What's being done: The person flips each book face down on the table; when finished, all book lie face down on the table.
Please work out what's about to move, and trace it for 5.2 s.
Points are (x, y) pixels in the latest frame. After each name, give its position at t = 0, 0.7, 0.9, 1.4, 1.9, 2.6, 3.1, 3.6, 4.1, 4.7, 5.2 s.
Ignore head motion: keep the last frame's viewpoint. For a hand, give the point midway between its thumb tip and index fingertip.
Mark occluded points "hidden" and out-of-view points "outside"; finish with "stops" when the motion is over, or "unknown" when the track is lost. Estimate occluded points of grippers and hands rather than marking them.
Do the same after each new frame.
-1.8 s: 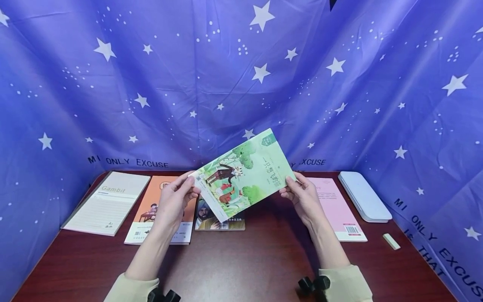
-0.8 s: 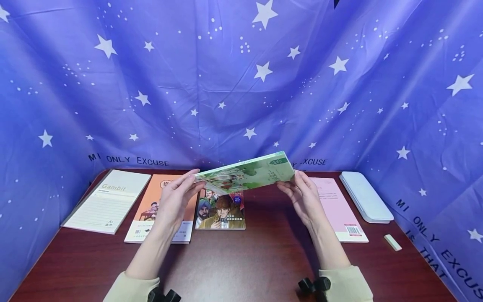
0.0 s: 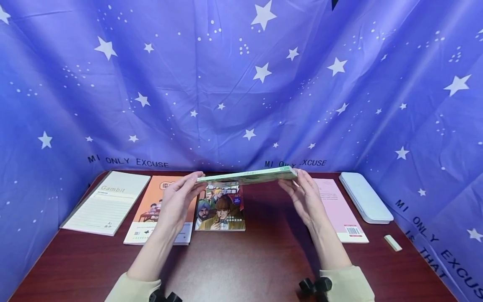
pale green book: (247, 176) (246, 179) (247, 181) (248, 183) (249, 182) (249, 181) (247, 181) (245, 183) (246, 183) (246, 187) (247, 188)
left hand: (202, 174) (201, 175) (201, 176) (200, 176) (200, 176) (203, 178) (204, 180) (207, 180) (208, 182) (209, 184) (208, 180)
right hand: (299, 172) (297, 171) (297, 169) (299, 167) (298, 168) (298, 169) (286, 176) (283, 179) (285, 175) (284, 180) (286, 181)

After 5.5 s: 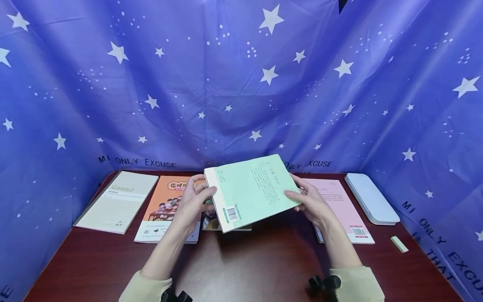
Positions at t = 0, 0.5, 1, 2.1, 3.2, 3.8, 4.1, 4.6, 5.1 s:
pale green book: (252, 192) (258, 195) (265, 197) (276, 201) (278, 206) stops
left hand: (214, 183) (226, 186) (236, 202) (259, 227) (259, 229) (258, 230) (258, 231) (254, 230) (229, 219)
right hand: (289, 183) (293, 179) (292, 172) (282, 175) (281, 183) (281, 183) (281, 183) (275, 178) (250, 177)

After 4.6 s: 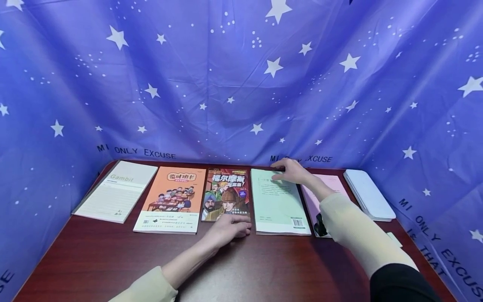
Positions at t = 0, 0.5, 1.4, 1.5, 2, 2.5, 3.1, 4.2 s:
detective cartoon book with dark green back: (226, 195) (226, 195) (226, 195) (226, 196) (229, 204) (227, 214) stops
left hand: (254, 224) (229, 212) (200, 209) (199, 210) (196, 220) (196, 232) (196, 232) (203, 225)
right hand: (275, 172) (250, 171) (238, 179) (238, 179) (238, 187) (237, 195) stops

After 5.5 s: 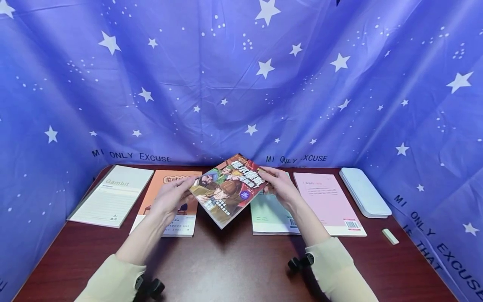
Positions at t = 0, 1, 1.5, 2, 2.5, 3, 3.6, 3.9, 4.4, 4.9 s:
detective cartoon book with dark green back: (229, 190) (237, 184) (238, 183) (238, 179) (240, 174) (240, 169) (241, 168) (241, 172) (241, 175) (243, 180)
right hand: (261, 171) (275, 176) (277, 177) (278, 174) (278, 172) (281, 170) stops

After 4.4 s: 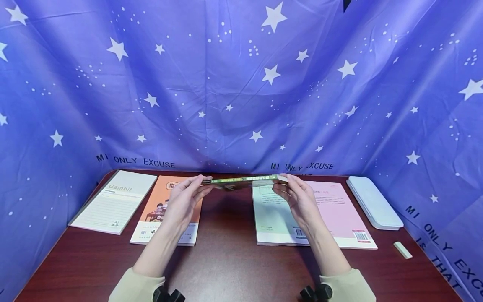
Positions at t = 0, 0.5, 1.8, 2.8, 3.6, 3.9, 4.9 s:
detective cartoon book with dark green back: (246, 181) (248, 186) (248, 187) (248, 185) (244, 188) stops
right hand: (288, 176) (288, 175) (293, 172) (290, 172) (278, 185) stops

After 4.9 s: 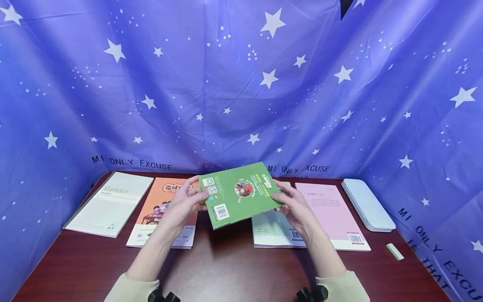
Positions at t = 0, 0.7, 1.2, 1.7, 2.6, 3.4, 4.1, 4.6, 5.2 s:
detective cartoon book with dark green back: (241, 194) (235, 197) (230, 201) (227, 206) (225, 212) stops
left hand: (209, 185) (202, 192) (204, 210) (208, 228) (204, 233) (199, 232) (156, 229) (130, 236) (130, 246)
right hand: (275, 188) (267, 183) (257, 178) (245, 181) (239, 189) (235, 184) (200, 183) (190, 189) (192, 199)

